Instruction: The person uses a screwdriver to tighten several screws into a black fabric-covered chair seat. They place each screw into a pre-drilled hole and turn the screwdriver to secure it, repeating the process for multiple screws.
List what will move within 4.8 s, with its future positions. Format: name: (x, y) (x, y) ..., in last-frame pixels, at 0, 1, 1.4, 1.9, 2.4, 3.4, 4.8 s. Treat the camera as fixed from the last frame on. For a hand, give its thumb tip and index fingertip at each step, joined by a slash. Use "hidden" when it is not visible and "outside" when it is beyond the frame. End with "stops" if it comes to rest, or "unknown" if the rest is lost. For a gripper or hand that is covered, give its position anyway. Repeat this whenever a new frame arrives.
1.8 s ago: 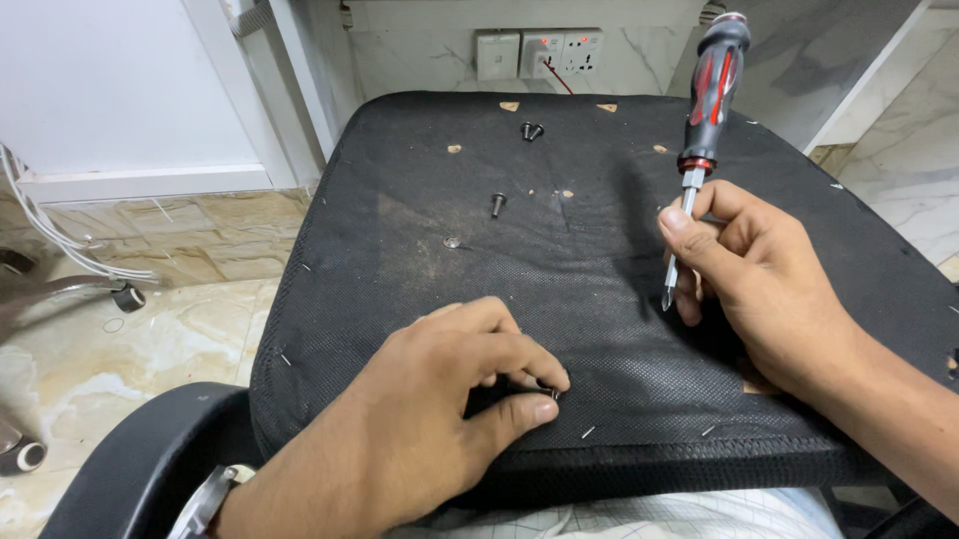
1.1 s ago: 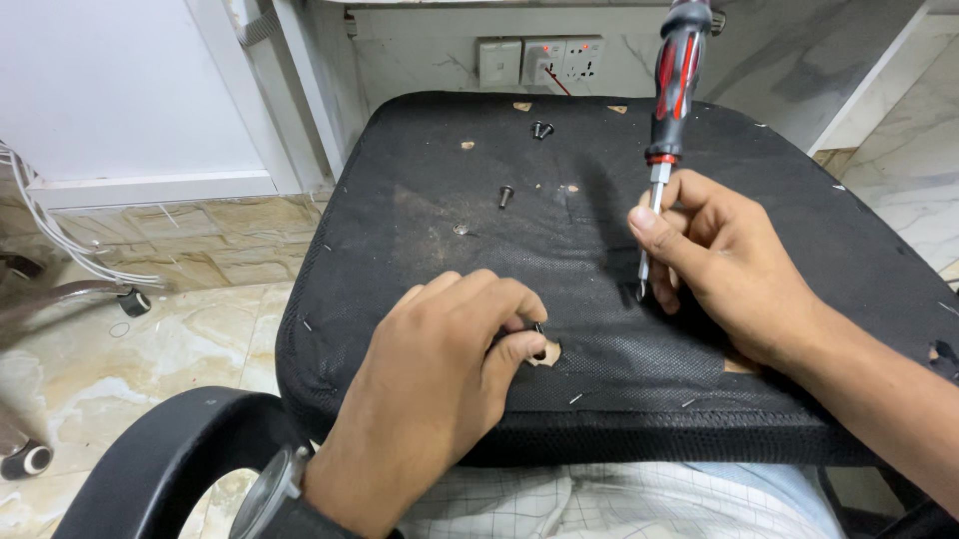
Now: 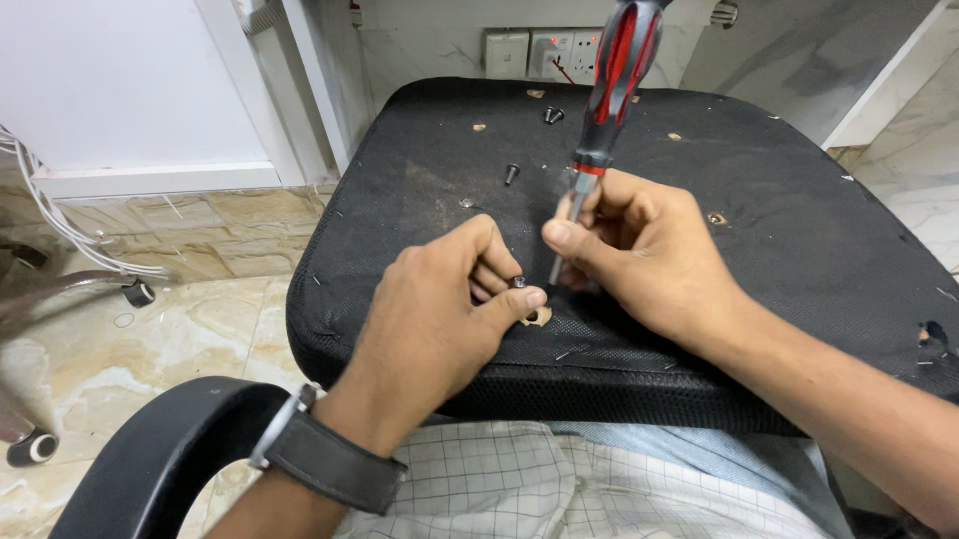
red and black screwdriver: (595, 150) (619, 158) (619, 158) (622, 156) (621, 156) (655, 138) (637, 146)
black screw: (518, 283) (518, 305) (511, 315) (510, 302) (515, 305) (524, 309) (543, 288)
left hand: (536, 297)/(503, 287) (540, 328)/(520, 306) (530, 337)/(538, 319) (523, 319)/(536, 305) (493, 354)/(535, 326) (502, 332)/(500, 251) (535, 304)/(539, 287)
right hand: (553, 227)/(561, 228) (567, 200)/(549, 236) (570, 200)/(554, 234) (573, 195)/(559, 230) (576, 194)/(564, 229) (598, 172)/(586, 208) (587, 191)/(576, 227)

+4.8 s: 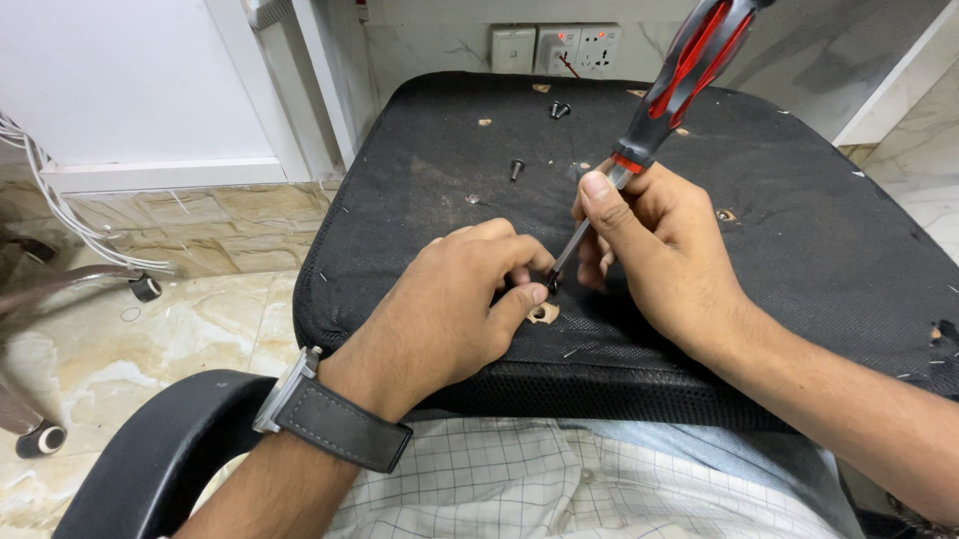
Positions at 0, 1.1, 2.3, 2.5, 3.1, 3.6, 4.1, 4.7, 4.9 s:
red and black screwdriver: (646, 135) (656, 136) (652, 142) (650, 141) (657, 141) (652, 146) (650, 152) (639, 158) (631, 157)
black screw: (548, 281) (512, 278) (514, 277) (521, 272) (534, 289) (532, 288) (536, 294) stops
left hand: (540, 297)/(544, 281) (540, 291)/(543, 259) (553, 296)/(542, 259) (549, 289)/(551, 256) (552, 313)/(536, 296) (555, 311)/(534, 297) (558, 320)/(515, 305) stops
right hand: (594, 182)/(582, 219) (599, 173)/(584, 211) (602, 180)/(585, 217) (599, 179)/(583, 218) (600, 181)/(586, 215) (601, 183)/(587, 220) (596, 191)/(583, 226) (588, 197)/(574, 232) (583, 199)/(570, 234)

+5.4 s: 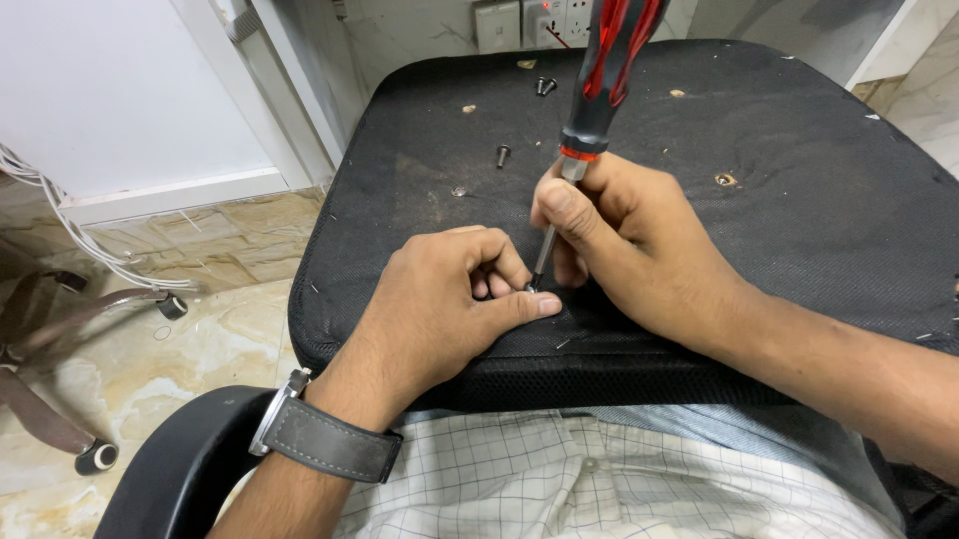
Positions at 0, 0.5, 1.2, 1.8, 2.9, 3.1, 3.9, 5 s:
red and black screwdriver: (587, 130) (560, 128) (548, 130) (545, 139) (563, 141) (538, 141) (569, 135) (546, 141)
right hand: (548, 191)/(544, 224) (533, 220)/(528, 230) (537, 216)/(515, 219) (527, 230)/(544, 232) (534, 221)/(538, 220) (536, 217)/(521, 224) (532, 211)/(529, 209) (538, 207)/(520, 219)

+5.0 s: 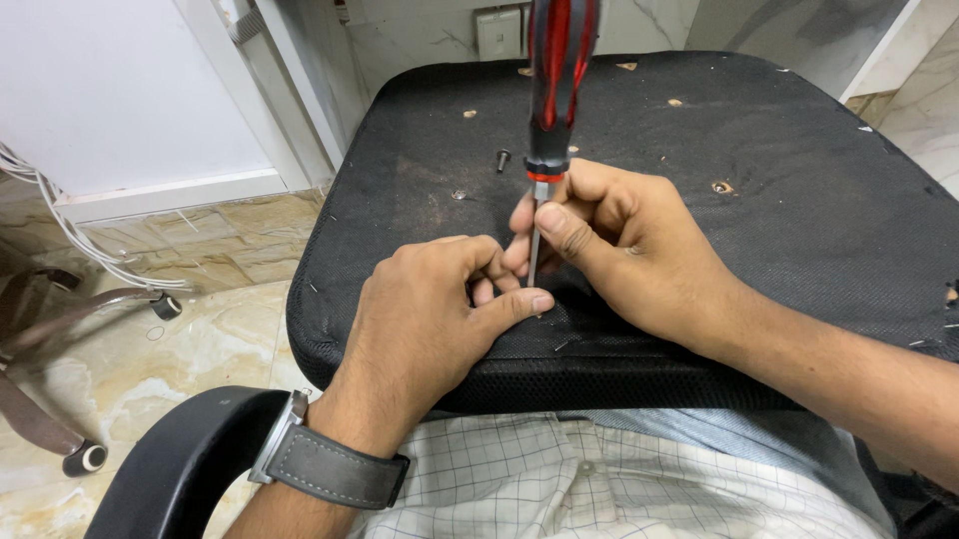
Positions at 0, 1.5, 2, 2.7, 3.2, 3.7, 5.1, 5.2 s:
right hand: (540, 213)/(521, 225) (527, 233)/(542, 239) (523, 235)/(542, 236) (530, 226)/(531, 237) (526, 235)/(537, 235) (529, 242)/(527, 237) (538, 228)/(524, 234) (530, 229)/(531, 230)

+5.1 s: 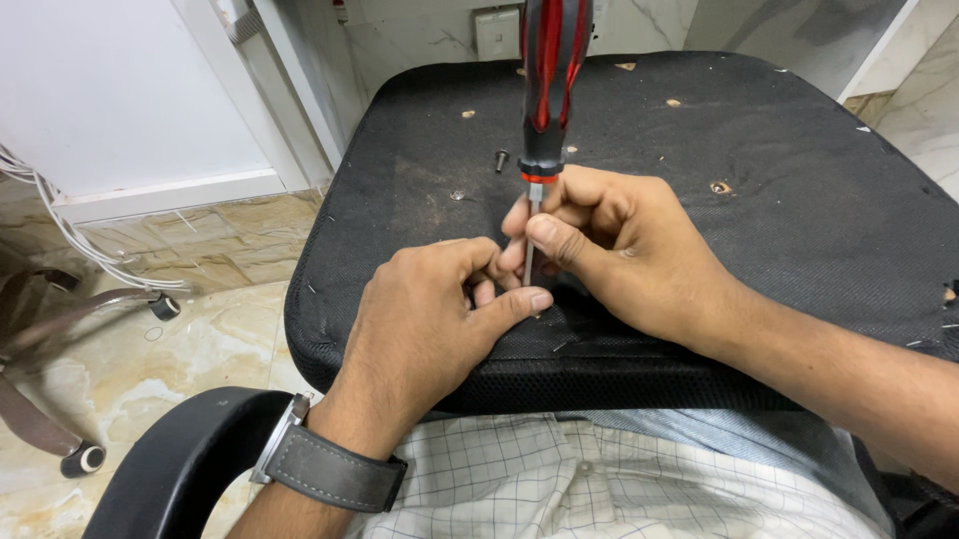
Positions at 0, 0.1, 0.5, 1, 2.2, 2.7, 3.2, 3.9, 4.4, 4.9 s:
right hand: (537, 228)/(523, 235) (530, 229)/(531, 231) (531, 221)/(523, 229) (537, 216)/(523, 244) (544, 208)/(516, 238) (534, 216)/(512, 238) (523, 236)/(514, 245) (524, 237)/(507, 245) (534, 235)/(513, 239) (536, 236)/(531, 247)

